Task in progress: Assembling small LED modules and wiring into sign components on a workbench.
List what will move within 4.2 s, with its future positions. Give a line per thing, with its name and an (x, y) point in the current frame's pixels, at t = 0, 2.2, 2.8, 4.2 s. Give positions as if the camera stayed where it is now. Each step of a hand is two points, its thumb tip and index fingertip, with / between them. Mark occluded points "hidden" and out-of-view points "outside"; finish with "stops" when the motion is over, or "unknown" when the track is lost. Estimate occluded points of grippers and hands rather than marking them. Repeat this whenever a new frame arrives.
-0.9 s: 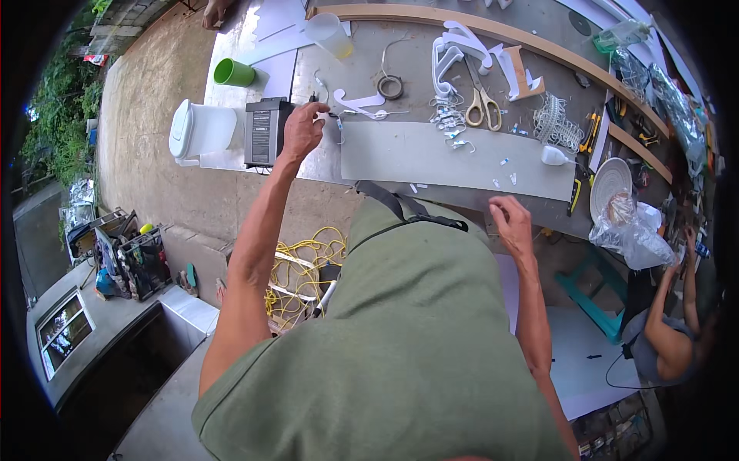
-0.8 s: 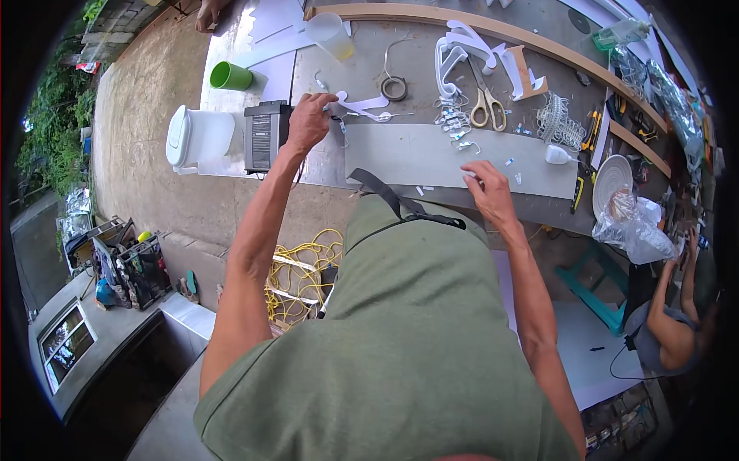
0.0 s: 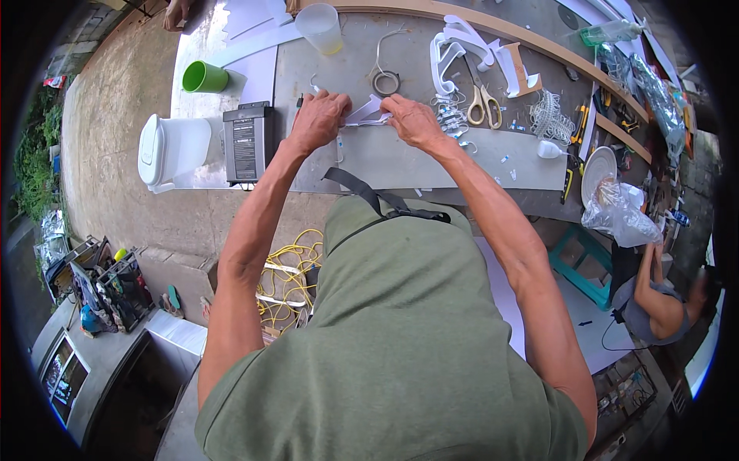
small white sign letter piece: (365, 111) (394, 146) (394, 146) (404, 134)
short wired LED module string with black tape: (339, 122) (372, 166) (381, 177) (400, 162)

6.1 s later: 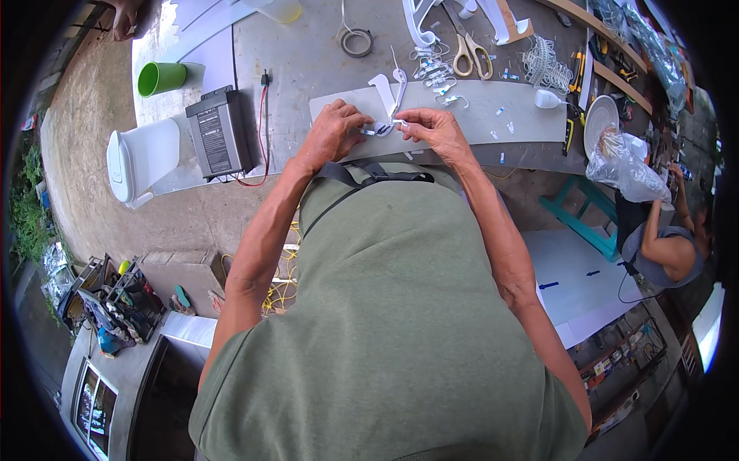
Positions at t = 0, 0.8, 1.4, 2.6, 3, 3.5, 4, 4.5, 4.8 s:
short wired LED module string with black tape: (383, 129) (391, 124) (394, 112) (387, 125) stops
left hand: (360, 140)/(371, 123) (331, 127)/(339, 96) (366, 79)/(366, 72) (387, 118)/(385, 107) (394, 121)/(388, 115) (393, 119)/(389, 117) (391, 123)/(389, 116) (389, 120)/(385, 116) (382, 119)/(378, 113)
right hand: (405, 127)/(397, 119) (419, 112)/(413, 112) (412, 123)/(411, 120) (398, 115)/(401, 108) (399, 109)/(401, 109) (397, 109)/(396, 111) (397, 110)/(395, 112) (452, 109)/(444, 102) (415, 94)/(402, 88)

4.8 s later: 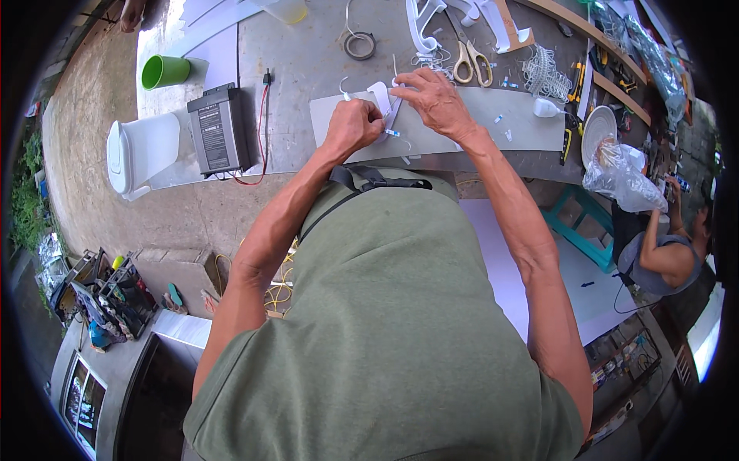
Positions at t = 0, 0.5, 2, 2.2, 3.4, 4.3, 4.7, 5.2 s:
short wired LED module string with black tape: (383, 130) (378, 124) (372, 116) stops
left hand: (380, 123)/(376, 118) (376, 120)/(375, 115) (368, 112)/(368, 106) stops
right hand: (414, 100)/(402, 93) (411, 116)/(408, 106) (411, 129)/(398, 112) (411, 129)/(396, 112) (396, 121)/(390, 111) (388, 114)/(388, 109) (388, 114)/(389, 111) (394, 115)/(390, 103)

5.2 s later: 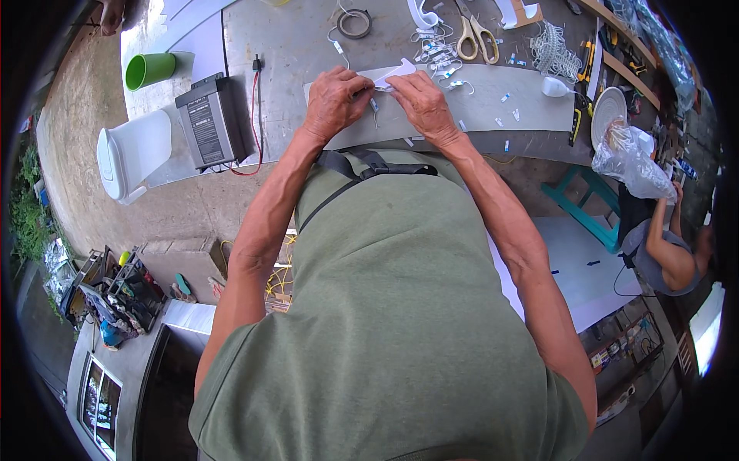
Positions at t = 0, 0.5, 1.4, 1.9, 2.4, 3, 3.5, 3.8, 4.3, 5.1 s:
small white sign letter piece: (390, 77) (390, 77) (390, 77) (390, 77) (392, 78) (386, 76) (381, 77) (382, 77) (358, 82) (348, 85)
short wired LED module string with black tape: (373, 98) (373, 97) (372, 98) (373, 98) (374, 100) (369, 96) (355, 92) stops
left hand: (369, 92)/(370, 87) (369, 92)/(370, 88) (369, 92)/(370, 88) (370, 94)/(371, 89) (371, 96)/(371, 90) (343, 102)/(372, 86) (333, 99)/(333, 73) (348, 86)/(344, 73) (346, 106)/(350, 95) (348, 87)/(342, 76)
right hand: (396, 94)/(390, 82) (398, 96)/(392, 85) (391, 95)/(388, 87) (389, 93)/(389, 87) (396, 110)/(385, 89) (396, 108)/(385, 88) (385, 114)/(387, 104) (379, 108)/(383, 100) (372, 83)/(369, 75) (352, 79)/(351, 71)

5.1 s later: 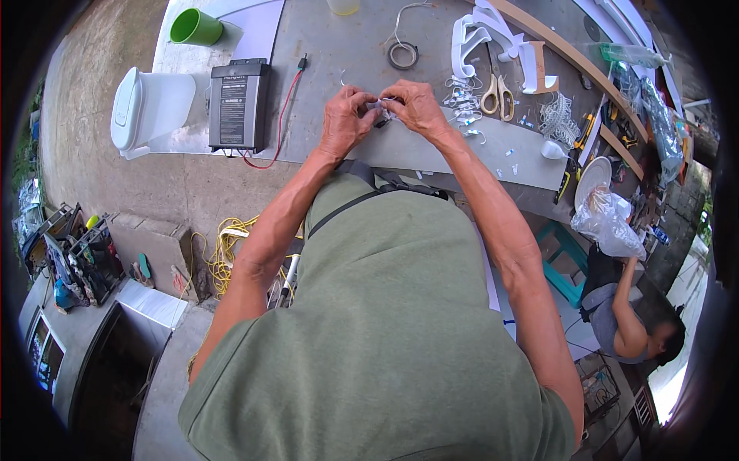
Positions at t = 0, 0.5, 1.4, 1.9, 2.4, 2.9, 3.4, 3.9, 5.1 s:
small white sign letter piece: (378, 108) (380, 107) (385, 109) (389, 108) (423, 111) (421, 111) (421, 135) stops
short wired LED module string with black tape: (380, 120) (380, 122) (380, 122) (384, 120) (416, 103) (408, 93) (401, 112) (391, 91) (391, 91)
left hand: (376, 110)/(374, 99) (379, 112)/(376, 96) (374, 112)/(377, 99) (378, 110)/(381, 100) (419, 110)/(399, 65) (427, 108)/(422, 84) (416, 121)/(412, 107) (431, 94)/(428, 75) (429, 116)/(444, 96)
right hand: (383, 104)/(383, 97) (390, 102)/(386, 92) (388, 115)/(392, 108) (395, 115)/(397, 107) (434, 107)/(433, 103) (431, 109)/(427, 103) (473, 78)/(476, 76) (487, 84)/(485, 83) (482, 139)/(484, 133)

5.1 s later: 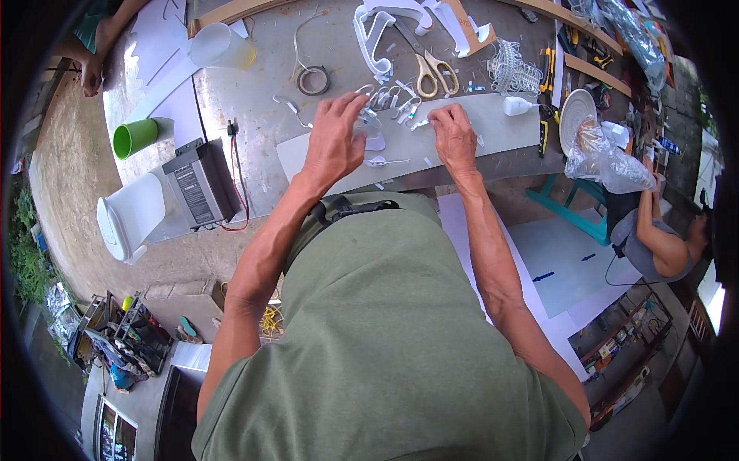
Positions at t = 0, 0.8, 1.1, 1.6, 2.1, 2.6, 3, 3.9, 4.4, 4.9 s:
bundled chain of white LED modules: (390, 104) (393, 94) (388, 90) (389, 89) (383, 90) stops
left hand: (363, 129)/(368, 103) (393, 88)/(387, 88) (380, 77)/(378, 81) (380, 75)/(382, 82) (373, 66)/(368, 69) (370, 62)/(371, 71) (368, 67)/(369, 75) stops
right hand: (435, 122)/(435, 115) (404, 83)/(404, 74) (392, 65)/(401, 47) (392, 63)/(394, 59) (392, 72)/(394, 72) stops

